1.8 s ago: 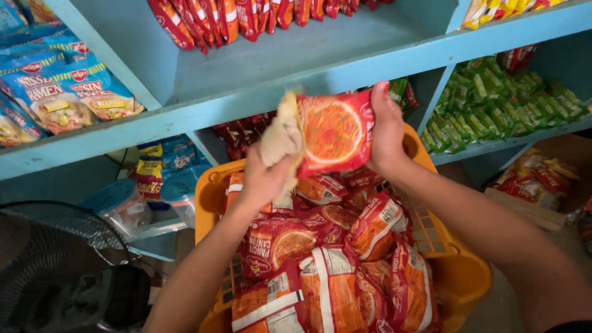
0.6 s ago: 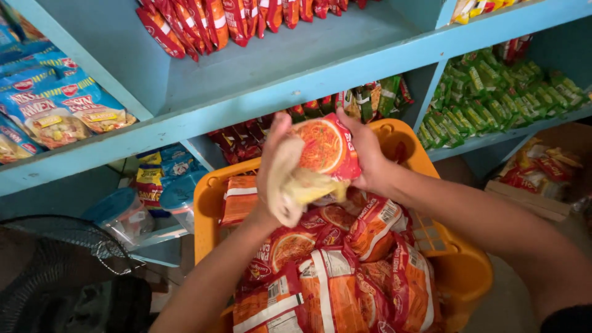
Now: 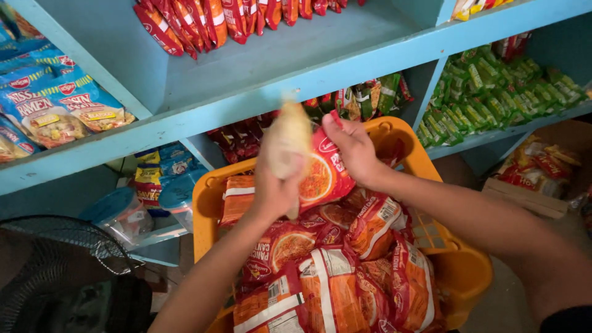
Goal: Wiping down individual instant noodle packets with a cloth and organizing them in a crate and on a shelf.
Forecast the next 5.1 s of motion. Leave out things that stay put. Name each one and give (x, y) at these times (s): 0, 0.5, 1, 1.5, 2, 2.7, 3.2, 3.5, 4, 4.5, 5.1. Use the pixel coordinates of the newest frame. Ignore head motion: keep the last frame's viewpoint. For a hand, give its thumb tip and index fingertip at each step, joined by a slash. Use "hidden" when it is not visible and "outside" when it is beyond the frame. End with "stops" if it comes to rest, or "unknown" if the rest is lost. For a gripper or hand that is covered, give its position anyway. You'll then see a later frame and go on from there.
beige cloth with yellow trim: (290, 143) (272, 149) (261, 149) (313, 159) (291, 159) (274, 155) (242, 140) (283, 154) (251, 146) (328, 168) (237, 141)
red Pancit Canton noodle packet: (324, 169) (306, 147) (299, 139) (321, 190) (316, 183) (299, 169) (298, 159) (304, 171) (291, 172) (267, 152) (293, 173)
left hand: (302, 153)/(288, 123) (293, 164)/(280, 134) (279, 148)/(263, 125) (325, 168)/(305, 145) (300, 152)/(279, 149) (282, 150)/(264, 143) (262, 138)/(237, 127) (295, 151)/(274, 139) (266, 138)/(244, 135) (327, 175)/(319, 146) (256, 139)/(230, 131)
right hand: (328, 118)/(322, 142) (312, 141)/(313, 116) (325, 114)/(323, 117) (304, 172)/(320, 168) (313, 153)/(318, 155) (310, 163)/(304, 126) (306, 176)/(307, 157) (305, 191)/(301, 169) (303, 196)/(298, 163) (317, 195)/(315, 167) (310, 192)/(303, 162)

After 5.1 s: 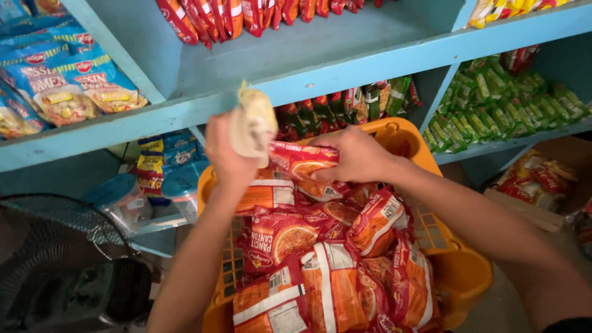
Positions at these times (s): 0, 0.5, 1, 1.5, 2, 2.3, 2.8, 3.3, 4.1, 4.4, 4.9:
beige cloth with yellow trim: (253, 125) (292, 146) (277, 135) (269, 130) (299, 148) (269, 134) (312, 154) (254, 131) (293, 153) (269, 129) (311, 155)
red Pancit Canton noodle packet: (303, 162) (312, 168) (313, 158) (317, 148) (320, 176) (316, 166) (329, 179) (315, 169) (326, 166) (325, 166) (333, 173)
left hand: (271, 124)/(246, 114) (294, 139)/(279, 136) (284, 132)/(270, 124) (277, 128)/(258, 108) (309, 146)/(293, 133) (290, 130)/(267, 120) (316, 170)/(304, 140) (251, 124)/(250, 108) (288, 154)/(285, 147) (269, 124)/(267, 113) (311, 157)/(307, 148)
right hand: (319, 182)/(314, 153) (318, 187)/(319, 163) (323, 182)/(314, 152) (323, 166)/(317, 136) (311, 175)/(308, 159) (315, 166)/(330, 164) (327, 165)/(335, 162) (323, 147)/(322, 139) (336, 131)/(329, 125) (332, 134)/(328, 128) (333, 146)/(329, 143)

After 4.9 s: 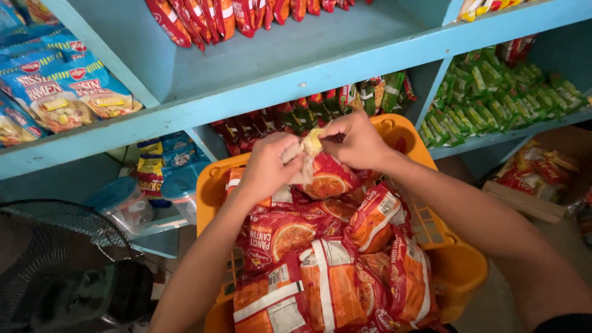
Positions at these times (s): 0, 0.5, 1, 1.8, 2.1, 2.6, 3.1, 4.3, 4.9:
beige cloth with yellow trim: (303, 155) (252, 133) (307, 153) (274, 150) (287, 138) (305, 152) (259, 140) (309, 146) (279, 147)
red Pancit Canton noodle packet: (326, 173) (315, 161) (327, 173) (324, 145) (328, 172) (326, 175) (294, 153) hidden (327, 137)
left hand: (303, 158)/(299, 150) (251, 123)/(240, 111) (310, 152)/(306, 135) (271, 142)/(269, 138) (280, 125)/(262, 123) (313, 165)/(306, 148) (248, 123)/(250, 122) (311, 155)/(301, 133) (286, 147)/(269, 143)
right hand: (325, 146)/(320, 144) (324, 131)/(320, 125) (318, 147)/(317, 144) (339, 114)/(338, 108) (321, 145)/(317, 139) (319, 151)/(316, 143) (314, 175)/(305, 144) (306, 180)/(306, 162) (330, 134)/(335, 116)

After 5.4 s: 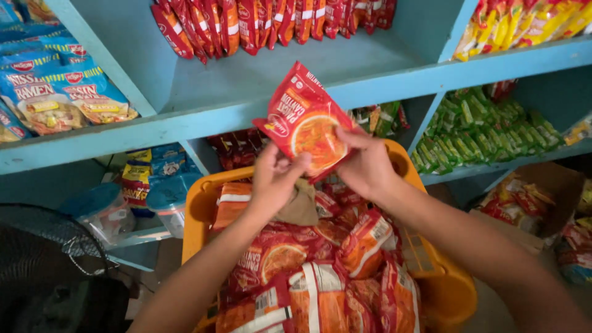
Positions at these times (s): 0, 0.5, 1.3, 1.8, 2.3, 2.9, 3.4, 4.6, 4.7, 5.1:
beige cloth with yellow trim: (298, 203) (298, 203) (298, 203) (298, 203) (298, 203) (298, 203) (298, 203) (249, 176) (261, 177) (313, 196)
red Pancit Canton noodle packet: (305, 122) (290, 85) outside outside outside outside hidden hidden hidden hidden
red Pancit Canton noodle packet: (327, 204) (327, 204) (327, 204) (327, 204) (327, 204) (327, 204) hidden (315, 191) (316, 186) (313, 155)
left hand: (312, 159)/(297, 134) (276, 105)/(257, 85) outside outside unknown
right hand: (335, 125)/(329, 113) (314, 131)/(323, 117) outside outside outside outside (314, 132)/(318, 133) (316, 187)/(310, 171) (321, 174)/(314, 161) (346, 162)/(331, 159)

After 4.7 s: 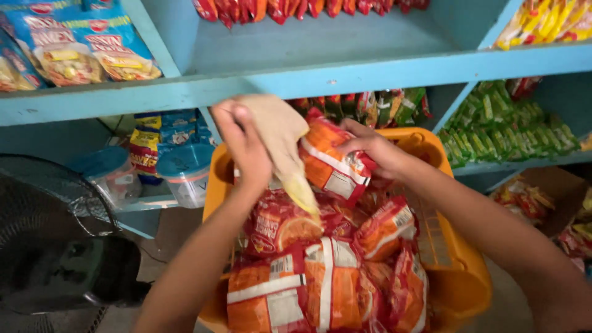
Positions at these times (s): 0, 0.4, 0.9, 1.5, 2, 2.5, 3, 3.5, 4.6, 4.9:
beige cloth with yellow trim: (280, 143) (328, 169) (328, 171) (358, 170) (357, 173) (345, 171) (339, 169) (356, 171) (296, 150) (301, 161)
red Pancit Canton noodle packet: (333, 161) (333, 129) (351, 157) (365, 162) (364, 157) (374, 153) (367, 147) (367, 146) (344, 161) (414, 188)
left hand: (245, 108)/(250, 105) (365, 187)/(356, 132) (321, 132)/(301, 107) (369, 185)/(353, 121) (371, 185)/(347, 122) (346, 193)/(362, 140) (345, 182)/(335, 164) (354, 194)/(354, 139) (287, 141)/(284, 123) (291, 158)/(293, 136)
right hand: (341, 148)/(334, 136) (368, 139)/(351, 136) (359, 145)/(337, 129) (372, 135)/(341, 147) (377, 131)/(344, 146) (396, 128)/(363, 131) (397, 116)/(351, 121) (384, 119)/(349, 125) (350, 151)/(351, 155) (434, 130)/(411, 142)

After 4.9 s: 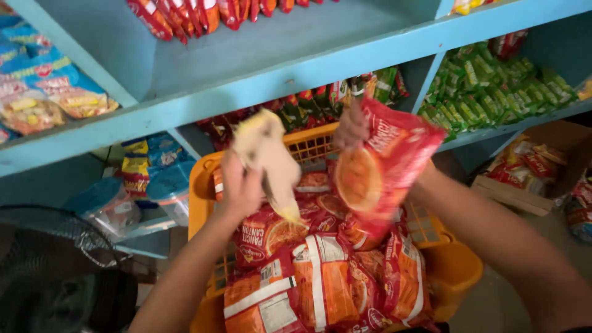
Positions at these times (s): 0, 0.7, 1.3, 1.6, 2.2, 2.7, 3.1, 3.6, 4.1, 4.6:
beige cloth with yellow trim: (268, 159) (346, 201) (267, 154) (293, 157) (324, 167) (336, 167) (294, 168) (310, 180) (318, 185) (292, 174)
red Pancit Canton noodle packet: (381, 166) (384, 204) (306, 145) (317, 145) (342, 160) (331, 171) (322, 180) (334, 184) (344, 202) (319, 193)
left hand: (259, 157)/(258, 135) (343, 202)/(336, 143) (253, 135)/(247, 124) (288, 142)/(272, 114) (324, 163)/(313, 117) (360, 202)/(337, 139) (291, 148)/(298, 149) (317, 168)/(303, 141) (334, 186)/(313, 141) (298, 150)/(295, 167)
right hand: (393, 103)/(373, 119) (342, 170)/(345, 152) (328, 111)/(307, 122) (338, 110)/(319, 118) (339, 122)/(323, 133) (332, 129)/(322, 147) (320, 144)/(311, 158) (322, 140)/(315, 158) (322, 149)/(313, 160) (311, 162)/(305, 179)

